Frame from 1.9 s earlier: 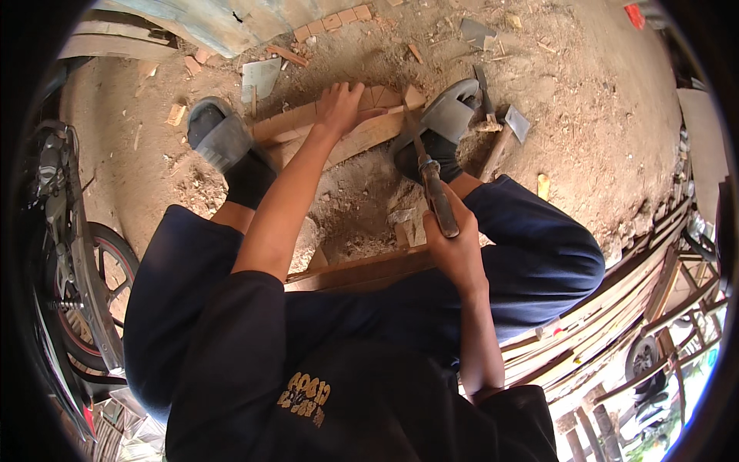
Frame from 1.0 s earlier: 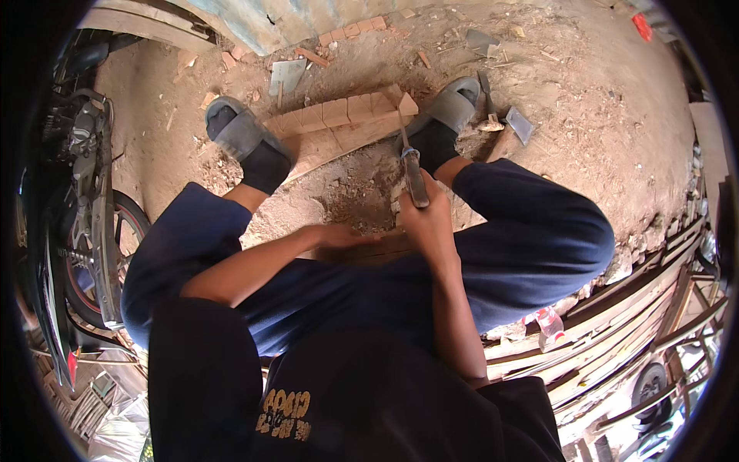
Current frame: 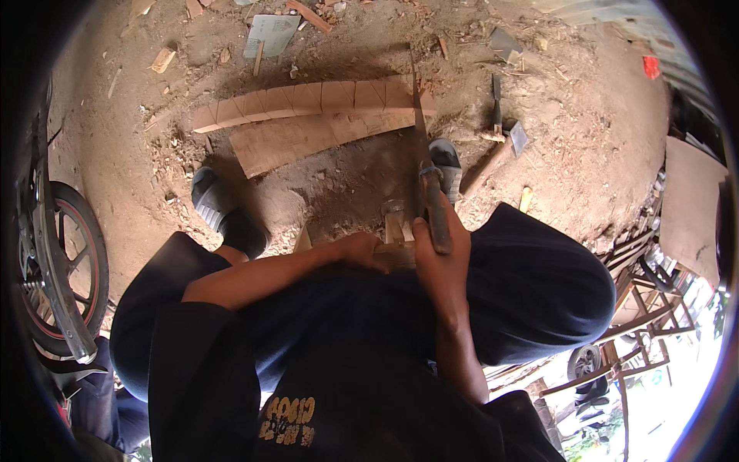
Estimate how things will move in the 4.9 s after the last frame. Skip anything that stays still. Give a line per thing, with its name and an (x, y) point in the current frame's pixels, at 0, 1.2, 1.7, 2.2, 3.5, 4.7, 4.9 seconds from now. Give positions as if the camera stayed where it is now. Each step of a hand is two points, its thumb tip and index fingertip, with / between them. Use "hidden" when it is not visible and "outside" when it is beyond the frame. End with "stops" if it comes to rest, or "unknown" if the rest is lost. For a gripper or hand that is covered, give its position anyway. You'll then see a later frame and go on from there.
hand saw: (425, 156) (434, 156) (438, 162) (444, 183) (441, 215) (441, 245) (439, 264)
curved notched wood piece: (309, 98) (309, 98) (308, 92) (306, 108) (320, 98) stops
low wooden stool: (369, 254) (352, 263) stops
left hand: (385, 276)/(379, 254) (364, 175)/(347, 156) (356, 106)/(352, 68) (358, 101)/(346, 66) (376, 102)/(355, 75) stops
right hand: (423, 219)/(432, 188) (431, 217)/(438, 186) (432, 214)/(445, 182) (439, 236)/(453, 203) (435, 268)/(449, 237) (437, 305)/(455, 273) (433, 322)/(453, 287)

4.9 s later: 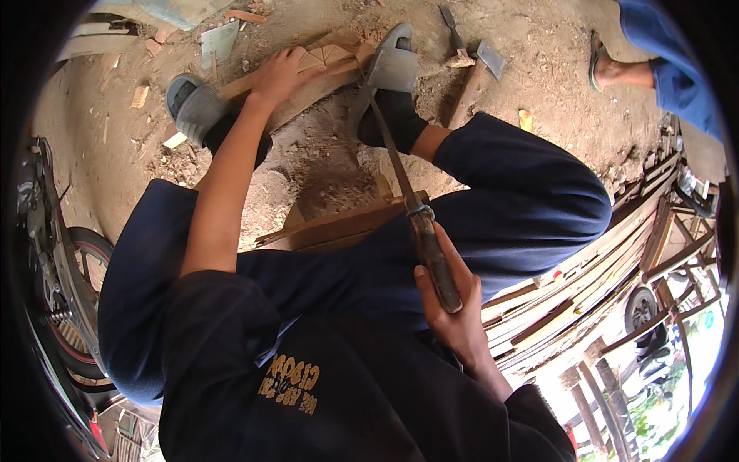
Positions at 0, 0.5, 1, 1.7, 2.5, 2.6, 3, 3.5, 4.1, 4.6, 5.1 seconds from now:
hand saw: (408, 191) (398, 174) (406, 180) (415, 158) (455, 122) (451, 120) (476, 111) (462, 115) (428, 106) (427, 108) (411, 98)
curved notched wood piece: (271, 76) (269, 79) (269, 83) (268, 84) (280, 80) (279, 81) (286, 80) (275, 80) (248, 82) (247, 82) (244, 64)
left hand: (325, 71)/(302, 51) (325, 68)/(300, 51) (322, 76)/(299, 53) (323, 80)/(299, 51) (319, 97)/(313, 49) (319, 97)/(313, 46) (320, 102)/(315, 51) (317, 89)/(303, 40) (294, 102)/(298, 50) (216, 137)/(224, 74) (219, 70)/(204, 46)
right hand: (418, 264)/(435, 217) (408, 248)/(424, 200) (421, 252)/(436, 208) (438, 231)/(449, 193) (476, 200)/(483, 163) (473, 199)/(478, 162) (492, 191)/(498, 153) (476, 198)/(482, 155) (454, 188)/(457, 142) (454, 177)/(461, 138) (443, 165)/(450, 129)

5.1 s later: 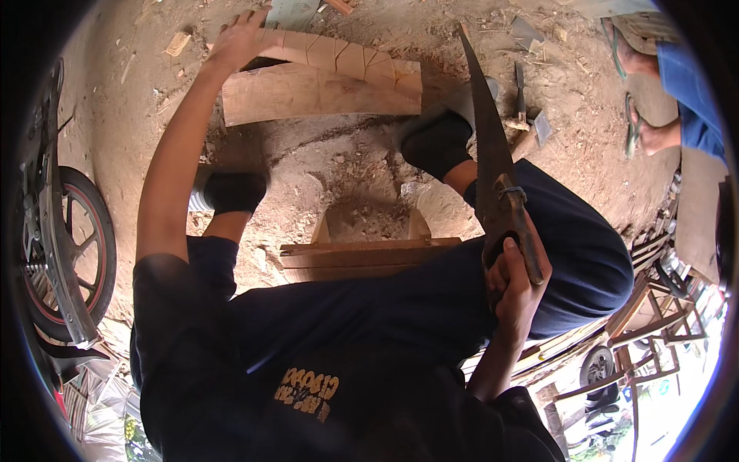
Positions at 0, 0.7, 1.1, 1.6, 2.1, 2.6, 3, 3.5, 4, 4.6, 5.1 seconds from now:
hand saw: (495, 171) (503, 172) (499, 166) (487, 153) (499, 154) (500, 161) (508, 178) (503, 184) (496, 176) (469, 193) (461, 203)
curved notched wood piece: (318, 52) (322, 39) (322, 39) (314, 43) (303, 75) (317, 89) (351, 103) (351, 103) (351, 103) (345, 89) (342, 91)
flat wooden board: (318, 94) (325, 94) (340, 115) stops
left hand: (282, 45)/(273, 12) (284, 124)/(296, 64) (275, 91)/(281, 38) (289, 57)/(313, 32) (276, 90)/(296, 49) (335, 112)/(325, 70) (399, 208)/(391, 183) outside (378, 114)/(376, 75) (366, 100)/(365, 66) (365, 103)/(360, 66)
right hand: (508, 244)/(516, 209) (508, 238)/(517, 204) (503, 231)/(508, 200) (495, 217)/(497, 188) (504, 212)/(505, 185) (501, 216)/(504, 188) (502, 227)/(499, 201) (502, 231)/(498, 204) (501, 227)/(499, 199) (472, 253)/(481, 223) (459, 262)/(475, 228)

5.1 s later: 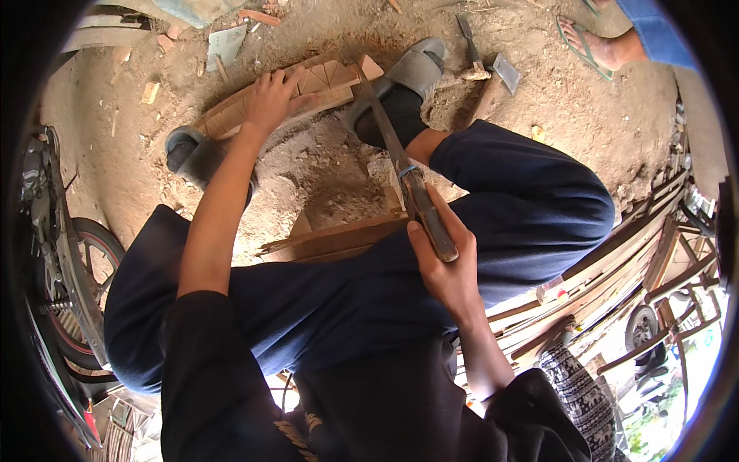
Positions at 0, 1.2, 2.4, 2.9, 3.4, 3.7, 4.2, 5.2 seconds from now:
hand saw: (401, 159) (404, 205) (407, 178) (394, 167) (418, 208) (400, 179) (417, 203) (399, 185)
curved notched wood piece: (283, 92) (280, 94) (276, 114) (276, 114) (288, 89) (287, 87) (279, 86) (280, 87)
left hand: (313, 98)/(300, 67) (313, 92)/(287, 71) (427, 402)/(441, 369) (377, 338)/(380, 311) (323, 95)/(299, 56) (321, 97)/(289, 68) (309, 108)/(287, 67) (313, 96)/(279, 79)
right hand: (413, 223)/(428, 183) (414, 270)/(428, 226) (426, 247)/(434, 205) (410, 243)/(421, 197) (429, 271)/(438, 222) (415, 245)/(422, 200) (430, 271)/(439, 224) (411, 254)/(421, 206)

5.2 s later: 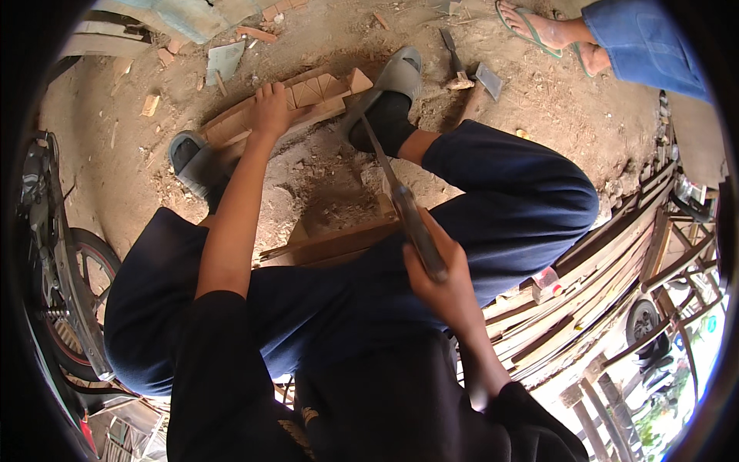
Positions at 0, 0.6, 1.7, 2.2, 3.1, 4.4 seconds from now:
hand saw: (395, 185) (387, 166) (389, 178) (385, 156) (402, 195) (389, 160)
right hand: (409, 249)/(416, 205) (401, 229)/(408, 189) (404, 232)/(410, 193) (397, 217)/(401, 179) (416, 250)/(420, 207) (400, 224)/(404, 186)

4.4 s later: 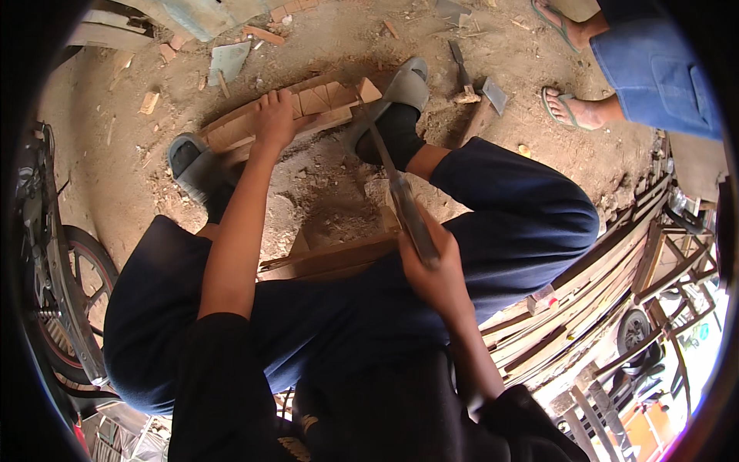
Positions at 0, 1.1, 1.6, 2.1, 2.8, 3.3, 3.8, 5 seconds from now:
hand saw: (395, 176) (390, 166) (400, 193) (382, 162) (410, 177) (376, 150) (394, 194) (411, 218)
curved notched wood piece: (285, 107) (284, 104) (284, 105) (281, 105) (305, 98) (275, 107) stops
left hand: (315, 119)/(282, 101) (314, 111)/(282, 88) (315, 116)/(281, 92) (312, 116)/(280, 96) (334, 112)/(305, 88) (303, 117)/(274, 100) (303, 115)/(278, 95) (309, 114)/(282, 88)
right hand: (405, 240)/(408, 202) (399, 219)/(400, 181) (415, 244)/(418, 207) (394, 215)/(396, 172) (415, 241)/(420, 209) (386, 206)/(386, 173) (405, 249)/(409, 212) (418, 273)/(428, 230)

